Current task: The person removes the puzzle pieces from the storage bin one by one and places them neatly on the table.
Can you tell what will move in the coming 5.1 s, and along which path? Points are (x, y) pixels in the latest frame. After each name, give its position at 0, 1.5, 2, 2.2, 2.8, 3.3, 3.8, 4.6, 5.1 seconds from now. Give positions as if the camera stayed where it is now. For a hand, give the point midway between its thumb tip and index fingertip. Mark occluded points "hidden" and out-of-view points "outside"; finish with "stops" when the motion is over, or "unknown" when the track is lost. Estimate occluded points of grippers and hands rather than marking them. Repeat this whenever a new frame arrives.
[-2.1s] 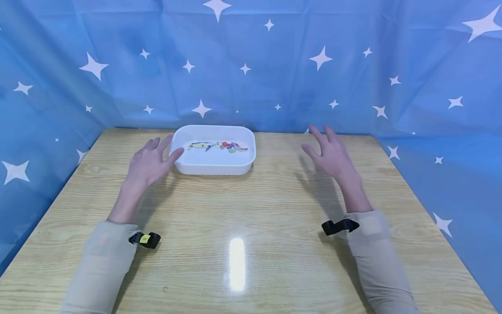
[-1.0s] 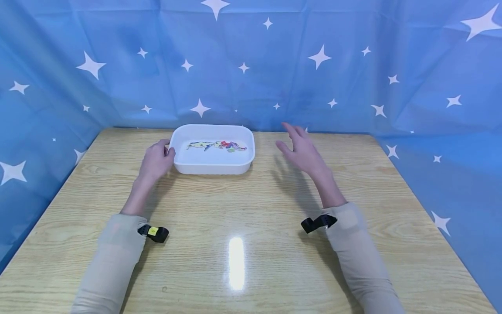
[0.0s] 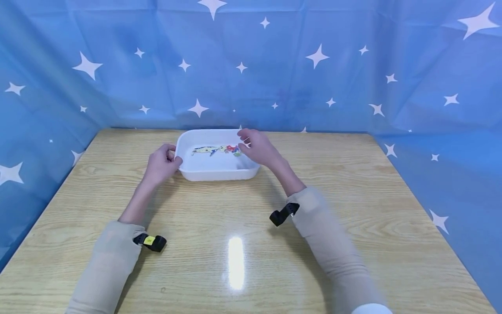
thin curved purple puzzle piece: hidden hidden (232, 147) (235, 143) (248, 135) (268, 135) (275, 146) (275, 151) (275, 152)
right hand: (244, 140) (241, 159) (240, 152) (243, 149) (257, 143) (278, 142) (286, 152) (286, 153) (291, 146)

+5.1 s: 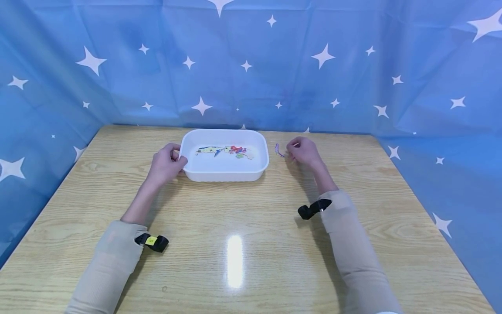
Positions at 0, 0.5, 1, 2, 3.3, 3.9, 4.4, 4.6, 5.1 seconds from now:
pale yellow puzzle piece: (249, 155) (249, 155) (249, 155) hidden hidden (238, 151) (240, 146) (243, 145) (252, 139)
right hand: (294, 146) (291, 138) (272, 134) (248, 147) (241, 150) (239, 148) (242, 148) (245, 146) (256, 142)

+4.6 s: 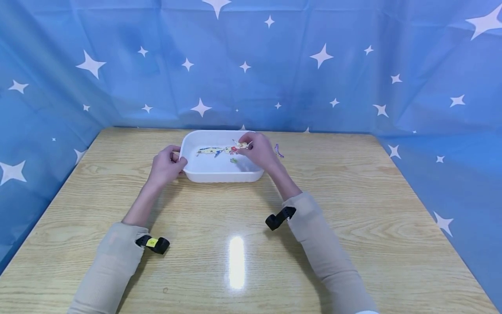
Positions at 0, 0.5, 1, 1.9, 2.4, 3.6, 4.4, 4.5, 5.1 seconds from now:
pale yellow puzzle piece: (242, 146) (252, 140) (268, 135) (290, 147) (289, 151) hidden (289, 152) stops
right hand: (244, 147) (255, 142) (274, 137) (296, 149) (296, 152) (281, 137) (246, 147) (244, 149) (238, 158)

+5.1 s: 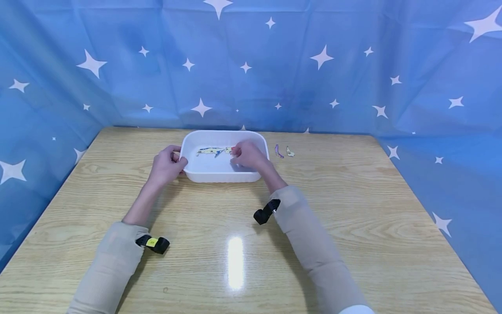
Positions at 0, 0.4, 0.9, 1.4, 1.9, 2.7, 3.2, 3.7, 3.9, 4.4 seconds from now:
small green puzzle piece: (233, 161) (235, 159) (237, 154) (239, 150) (251, 143) (288, 143) (299, 153) stops
right hand: (239, 158) (239, 161) (237, 155) (244, 149) (259, 142) (297, 142) (308, 151) (309, 151) (310, 150) (305, 142)

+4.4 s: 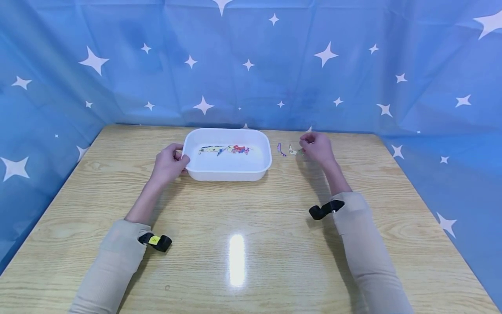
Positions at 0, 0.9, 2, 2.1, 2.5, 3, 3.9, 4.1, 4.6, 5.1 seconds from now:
red and blue puzzle piece: (237, 149) (237, 149) (237, 148) (237, 148) (238, 151) (238, 153) (252, 138) (260, 136) (285, 134) (309, 144)
right hand: (307, 141) (264, 131) (245, 148) (245, 149) (245, 152) (242, 152) (257, 133) (266, 130) (292, 130) (315, 140)

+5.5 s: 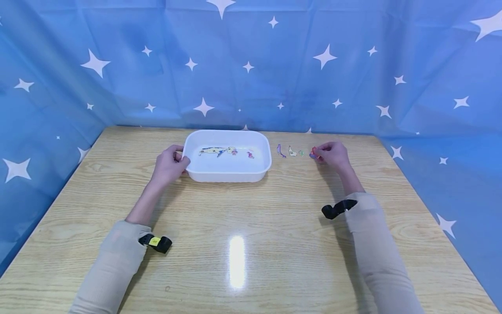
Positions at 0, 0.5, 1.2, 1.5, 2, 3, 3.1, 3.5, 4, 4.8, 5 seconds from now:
right hand: (322, 150) (320, 151) (321, 143) (313, 137) (288, 129) (251, 146) (251, 147) (254, 155) (252, 156) (255, 162) (255, 163)

